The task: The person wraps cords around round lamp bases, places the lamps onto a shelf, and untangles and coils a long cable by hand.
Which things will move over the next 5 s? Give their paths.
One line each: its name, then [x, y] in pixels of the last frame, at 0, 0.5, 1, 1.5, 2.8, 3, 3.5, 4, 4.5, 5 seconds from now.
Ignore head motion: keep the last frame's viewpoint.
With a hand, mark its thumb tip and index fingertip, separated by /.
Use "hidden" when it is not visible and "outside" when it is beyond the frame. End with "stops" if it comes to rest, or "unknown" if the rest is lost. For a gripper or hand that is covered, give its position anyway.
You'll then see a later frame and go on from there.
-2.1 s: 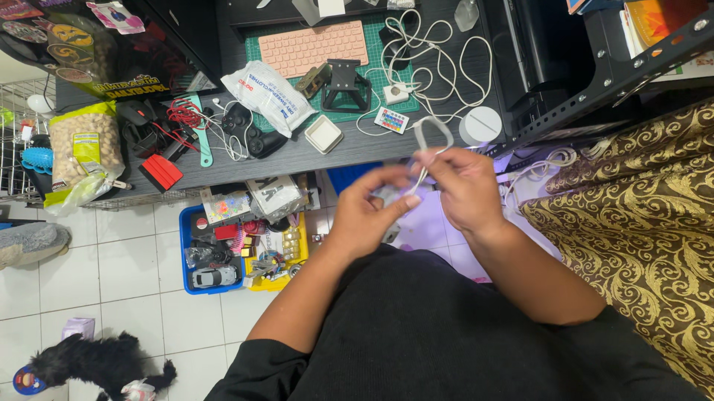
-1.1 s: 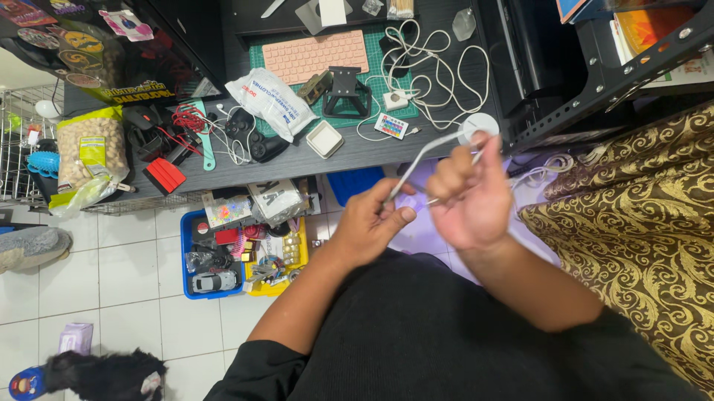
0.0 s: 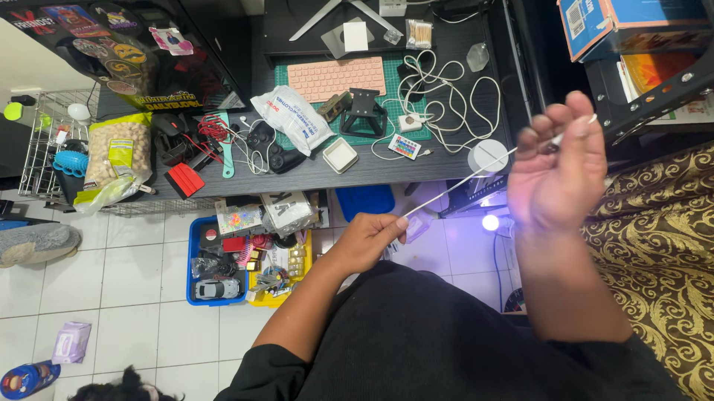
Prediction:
white round lamp base with cord: [452, 188] [422, 232] [437, 204] [413, 262] [422, 239] [418, 250] [409, 259] [411, 260] [408, 265] [413, 272]
left hand: [405, 222]/[402, 243] [395, 210]/[390, 228] [409, 232]/[410, 243] [426, 234]/[427, 240] [432, 244]/[435, 219] [428, 233]/[429, 213] [424, 247]/[429, 227] [431, 236]/[426, 232] [421, 221]/[420, 223] [421, 235]/[419, 246]
right hand: [590, 120]/[575, 104] [452, 257]/[459, 272] [482, 187]/[470, 175] [477, 211]/[466, 235] [432, 229]/[431, 216] [441, 229]/[444, 220] [435, 226]/[448, 244] [430, 216]/[442, 242] [428, 217]/[422, 219] [441, 225]/[435, 222]

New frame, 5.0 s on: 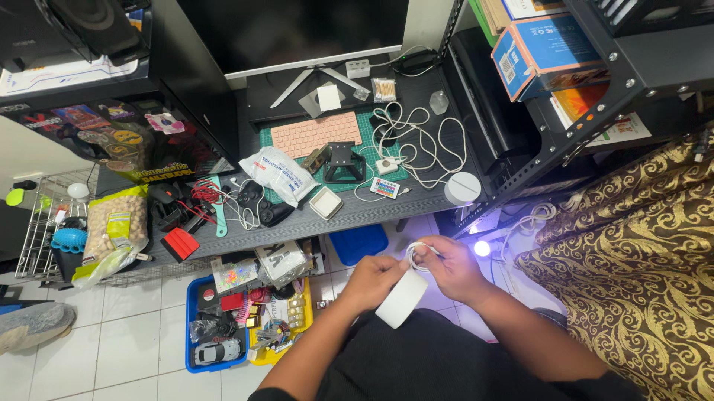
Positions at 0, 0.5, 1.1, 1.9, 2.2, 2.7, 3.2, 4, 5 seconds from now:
white round lamp base with cord: [402, 299] [412, 284] [497, 259] [612, 196] outside outside outside outside hidden
left hand: [404, 262]/[406, 273] [413, 292]/[426, 277] [482, 238]/[492, 225] [587, 171]/[592, 181] [708, 82]/[686, 89] outside/[707, 14] outside/[693, 21] outside/[676, 52] [400, 284]/[392, 280]
right hand: [419, 249]/[414, 247] [454, 245]/[448, 243] [528, 240]/[507, 234] [638, 183]/[624, 163] outside outside outside outside [454, 214]/[464, 176]

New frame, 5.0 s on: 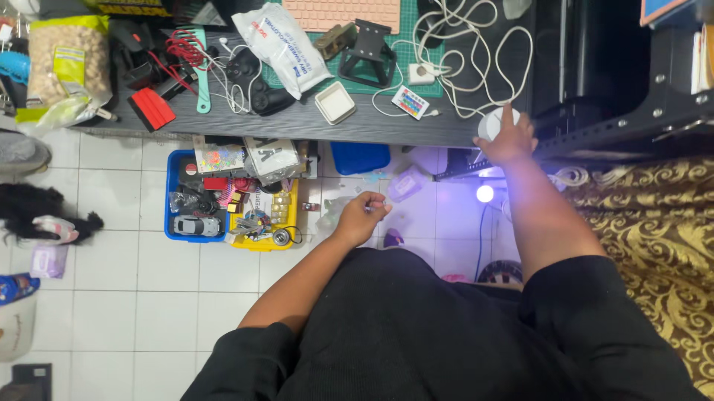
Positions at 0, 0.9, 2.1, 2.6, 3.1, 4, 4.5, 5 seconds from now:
white round lamp base with cord: [498, 126] [491, 90] [540, 49] [713, 86] [673, 159] [427, 136] [333, 113] [400, 206]
left hand: [389, 208]/[383, 201] [403, 199]/[392, 188] [426, 149]/[410, 127] [429, 147]/[410, 122] [398, 185]/[390, 160] [425, 140]/[444, 115] [317, 114]/[340, 120] [390, 173]/[392, 161]
right hand: [477, 144]/[509, 100] [499, 89]/[510, 70] [630, 11]/[552, 5] outside outside/[639, 65] [463, 191]/[464, 97] [493, 231]/[466, 228] [415, 194]/[406, 194]

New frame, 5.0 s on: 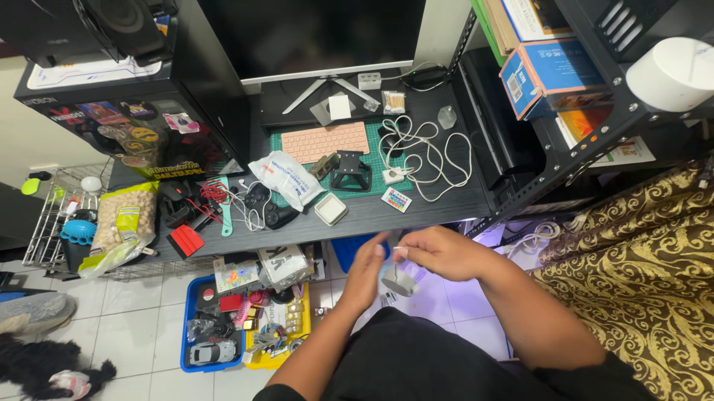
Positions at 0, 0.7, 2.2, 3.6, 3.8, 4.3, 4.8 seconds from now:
white round lamp base with cord: [397, 278] [417, 235] [427, 235] [438, 279] [434, 280] [418, 291] [411, 299]
left hand: [381, 249]/[381, 241] [362, 227]/[362, 246] [419, 239]/[421, 245] [447, 260]/[448, 252] [444, 285]/[446, 261] [418, 294]/[437, 273] [433, 294]/[436, 270]
right hand: [400, 251]/[394, 255] [484, 245]/[477, 263] [440, 239]/[445, 252] [467, 210]/[448, 207] [442, 228]/[432, 222] [444, 278]/[457, 275] [441, 285]/[443, 290]

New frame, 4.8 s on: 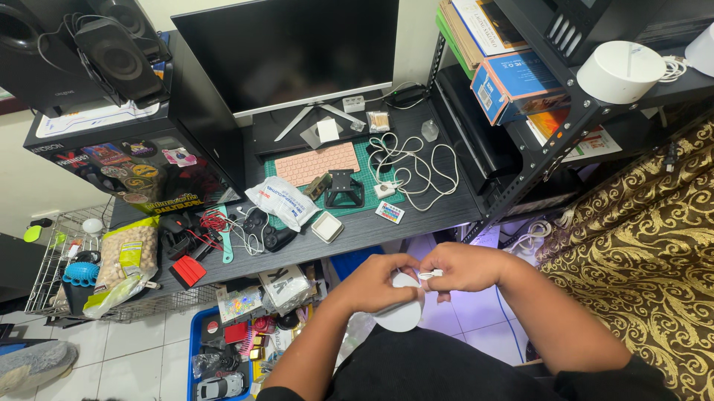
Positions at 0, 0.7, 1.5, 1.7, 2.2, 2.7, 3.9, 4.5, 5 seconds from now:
white round lamp base with cord: [398, 304] [410, 290] [398, 289] [400, 290] [400, 289] [400, 292] [407, 257] [412, 257] [428, 253]
left hand: [418, 296]/[420, 274] [416, 266]/[411, 261] [401, 249]/[398, 254] [404, 250]/[402, 255] [398, 246]/[399, 253] [404, 252]/[399, 256] [416, 252]/[407, 235] [420, 249]/[416, 239] [424, 238]/[422, 237]
right hand: [425, 287]/[428, 293] [411, 250]/[419, 268] [410, 253]/[401, 241] [413, 254]/[403, 244] [412, 252]/[405, 239] [401, 294]/[405, 256] [425, 262]/[429, 261] [448, 244]/[430, 238] [439, 251]/[438, 235]

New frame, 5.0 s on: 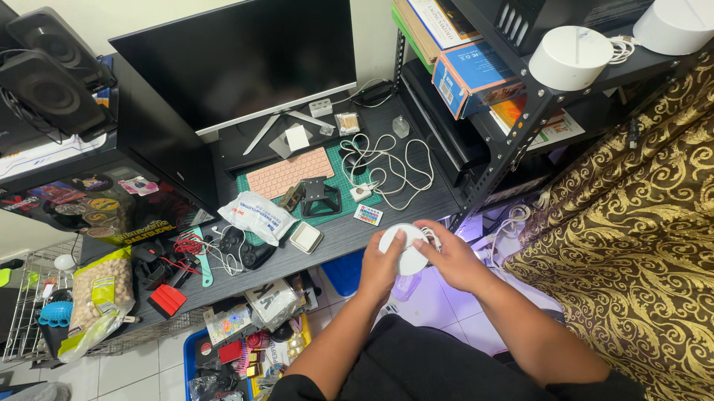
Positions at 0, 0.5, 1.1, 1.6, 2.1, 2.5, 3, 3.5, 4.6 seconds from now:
white round lamp base with cord: [405, 248] [430, 240] [643, 107] [644, 31] [622, 28] [615, 32] [613, 36] [613, 36] hidden
left hand: [400, 234]/[399, 232] [412, 230]/[416, 225] [481, 202]/[486, 194] [582, 122]/[555, 94] [615, 75]/[559, 43] [616, 74]/[558, 43] [619, 75]/[554, 45] [613, 76]/[546, 47] [385, 250]/[398, 254]
right hand: [416, 245]/[414, 229] [445, 232]/[436, 221] [677, 112]/[662, 98] [669, 3]/[646, 16] outside/[628, 27] [662, 1]/[642, 25] [702, 14]/[676, 26] [642, 63]/[653, 51] [401, 276]/[394, 260]

